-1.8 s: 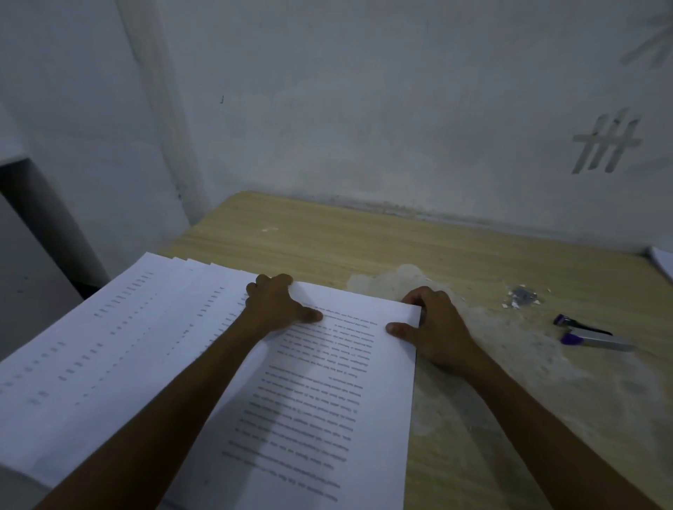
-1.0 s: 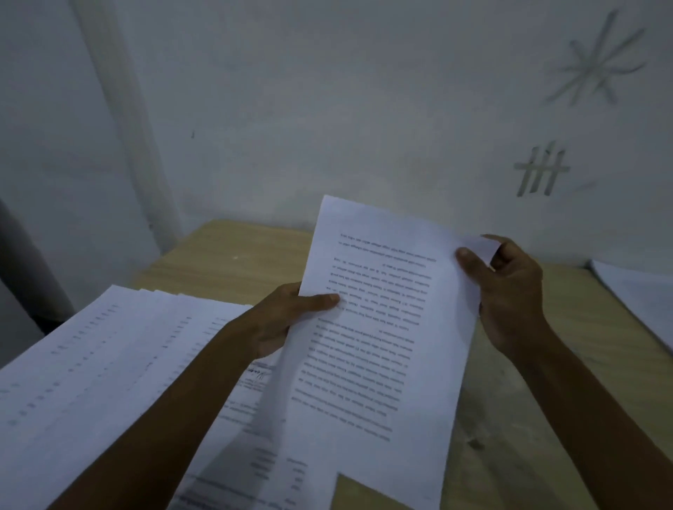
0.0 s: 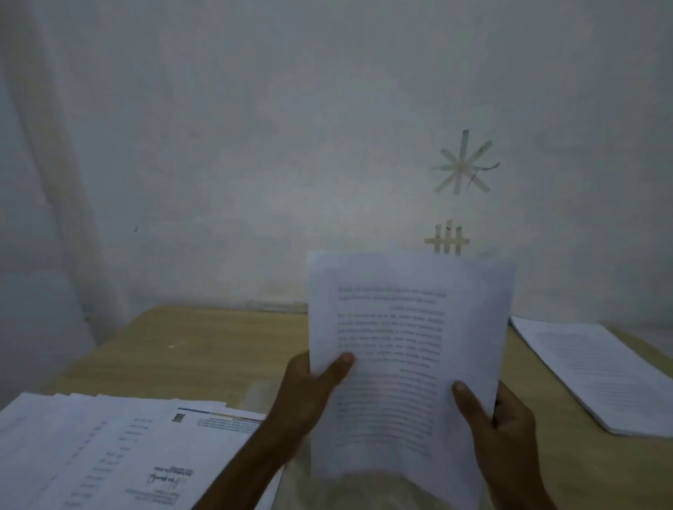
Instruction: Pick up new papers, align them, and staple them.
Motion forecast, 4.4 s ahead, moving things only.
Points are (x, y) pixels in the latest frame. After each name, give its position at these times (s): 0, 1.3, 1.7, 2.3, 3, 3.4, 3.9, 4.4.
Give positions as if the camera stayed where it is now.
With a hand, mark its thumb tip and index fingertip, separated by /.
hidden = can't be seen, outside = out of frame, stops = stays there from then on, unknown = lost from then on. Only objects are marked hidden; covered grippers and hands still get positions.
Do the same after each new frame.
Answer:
set of printed white text pages: (402, 370) hidden hidden hidden (381, 491) (387, 487) (381, 474) (378, 474)
small purple and metal stapler: (463, 407) (463, 407) (463, 407) (463, 407) (461, 402) (425, 364) (363, 367) (355, 376)

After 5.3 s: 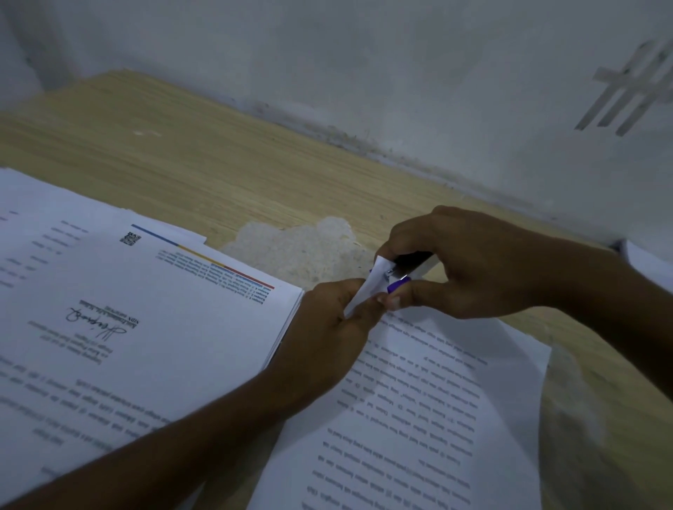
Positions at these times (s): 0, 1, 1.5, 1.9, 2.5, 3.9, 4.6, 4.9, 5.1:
set of printed white text pages: (415, 429) (419, 428) (416, 429) (417, 429) (420, 425) (441, 459) (451, 476) (450, 475) (449, 469)
small purple and metal stapler: (408, 270) (402, 268) (401, 269) (401, 271) (420, 257) hidden (580, 346) stops
left hand: (384, 294)/(393, 299) (387, 288)/(387, 301) (388, 283)/(382, 300) (379, 285)/(385, 301) (373, 276)/(387, 274) (395, 302)/(393, 299) (377, 339)/(383, 328) (376, 340)/(380, 328) (383, 332)/(383, 322)
right hand: (378, 298)/(360, 282) (373, 295)/(361, 284) (372, 291)/(364, 284) (371, 298)/(359, 285) (394, 287)/(367, 258) (447, 314)/(435, 287) (468, 333)/(455, 315) (466, 332)/(452, 314) (465, 326)/(450, 308)

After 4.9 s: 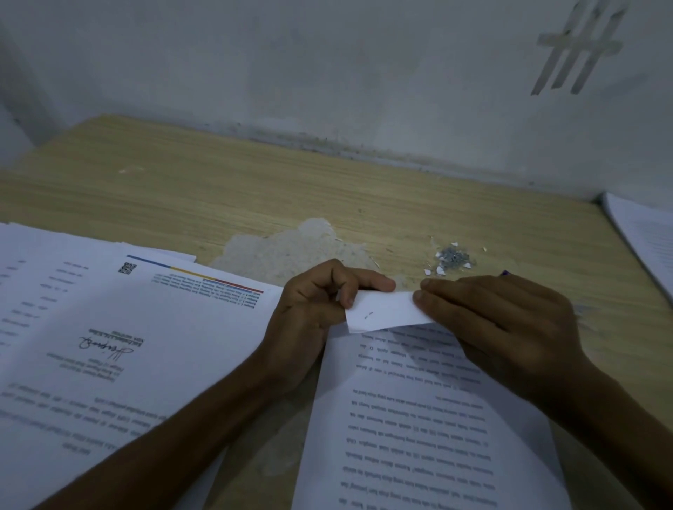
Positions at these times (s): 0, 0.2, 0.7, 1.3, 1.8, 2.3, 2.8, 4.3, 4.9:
set of printed white text pages: (431, 431) (430, 426) (417, 396) (415, 401) (416, 405) (415, 405) (416, 407) (411, 410) (411, 414)
small purple and metal stapler: (545, 300) (545, 300) (545, 300) (545, 300) (545, 300) (543, 272) (435, 243) (372, 276) (361, 278)
left hand: (351, 322)/(351, 310) (356, 313)/(354, 305) (355, 276)/(352, 254) (355, 278)/(352, 259) (358, 277)/(355, 258) (345, 265)/(351, 255) (347, 263)/(352, 264) (354, 267)/(357, 270) (353, 269)/(354, 270)
right hand: (438, 303)/(423, 289) (436, 298)/(420, 284) (387, 289)/(382, 240) (449, 256)/(444, 239) (512, 289)/(514, 253) (511, 286)/(509, 266) (404, 271)/(388, 239) (351, 291)/(381, 294) (344, 292)/(368, 295)

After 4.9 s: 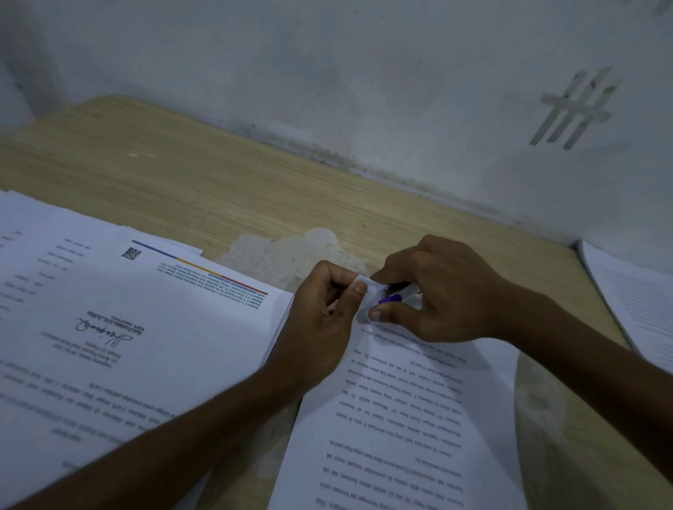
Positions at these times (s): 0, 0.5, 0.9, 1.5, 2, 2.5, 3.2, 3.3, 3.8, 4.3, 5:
set of printed white text pages: (407, 426) (405, 428) (403, 426) (403, 429) (412, 437) (402, 439) (402, 437) (400, 437) (401, 434) (405, 435) (406, 437)
small purple and metal stapler: (399, 292) (402, 294) (401, 295) (399, 289) (394, 288) (407, 291) (417, 281) (418, 284) (427, 279) (434, 277) (425, 271)
left hand: (363, 282)/(365, 284) (364, 281)/(365, 282) (358, 277)/(358, 282) (390, 303)/(367, 278) (382, 310)/(360, 263) (378, 305)/(358, 262) (376, 309)/(378, 284) (375, 310)/(379, 285) (374, 311)/(379, 289) stops
right hand: (359, 303)/(376, 308) (366, 307)/(387, 308) (366, 318)/(361, 296) (367, 299)/(366, 292) (366, 297)/(369, 292) (389, 300)/(372, 289) (414, 268)/(406, 283) (414, 267)/(406, 286) (414, 289)/(414, 281) (423, 284)/(417, 282) (419, 256)/(405, 272)

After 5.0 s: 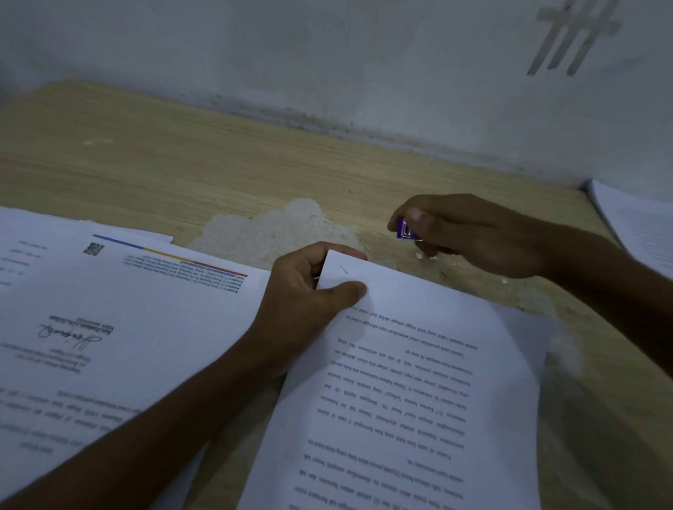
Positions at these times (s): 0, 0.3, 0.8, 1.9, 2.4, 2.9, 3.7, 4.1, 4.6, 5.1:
set of printed white text pages: (405, 410) (404, 412) (400, 412) (398, 418) (399, 421) (400, 424) (405, 422) (408, 425) (405, 422) (399, 415)
small purple and metal stapler: (412, 229) (424, 237) (429, 230) (386, 272) (384, 275) (381, 278) (376, 279) (379, 280) (385, 280) (412, 259)
left hand: (360, 282)/(363, 258) (360, 282)/(365, 258) (360, 282)/(366, 259) (362, 275)/(359, 265) (362, 279)/(356, 272) (362, 279)/(353, 278) (357, 279)/(355, 278) (359, 282)/(357, 280) (359, 274)/(354, 261) (352, 269)/(354, 258)
right hand: (402, 213)/(392, 234) (390, 249)/(396, 248) (399, 213)/(416, 241) (350, 301)/(360, 285) (343, 295)/(331, 284) (344, 299)/(342, 289) (342, 302)/(340, 288) (340, 306)/(344, 291) (356, 316)/(356, 285) (394, 282)/(377, 271)

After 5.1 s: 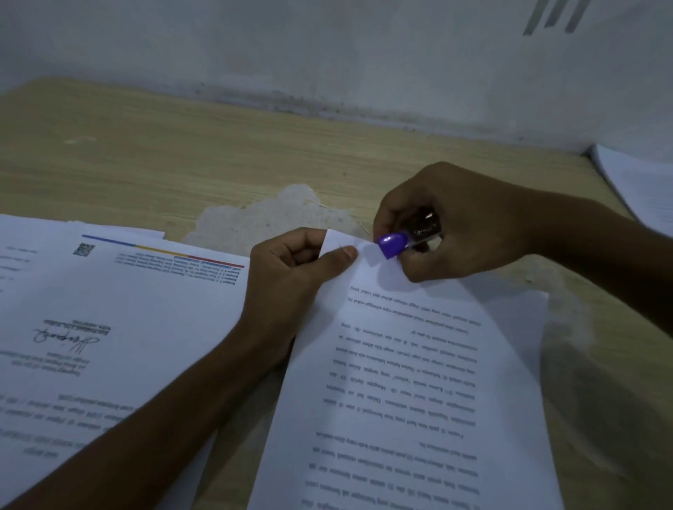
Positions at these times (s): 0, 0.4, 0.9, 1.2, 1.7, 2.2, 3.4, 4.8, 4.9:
set of printed white text pages: (408, 397) (408, 379) (411, 375) (410, 385) (411, 391) (411, 392) (408, 393) (420, 403) (421, 404)
small purple and metal stapler: (412, 237) (414, 227) (432, 214) (428, 217) (425, 219) (420, 230) (397, 247) (439, 209) (438, 210)
left hand: (351, 252)/(352, 240) (352, 255)/(356, 247) (361, 258)/(369, 255) (358, 259)/(364, 252) (356, 259)/(363, 252) (360, 260)/(364, 253) (366, 258)/(376, 250) (336, 276)/(355, 237) (335, 275)/(355, 240)
right hand: (395, 261)/(376, 252) (399, 238)/(396, 242) (411, 228)/(416, 232) (400, 230)/(410, 225) (391, 218)/(412, 231) (383, 215)/(417, 241) (389, 262)/(374, 242) (415, 229)/(434, 204) (413, 224)/(437, 203)

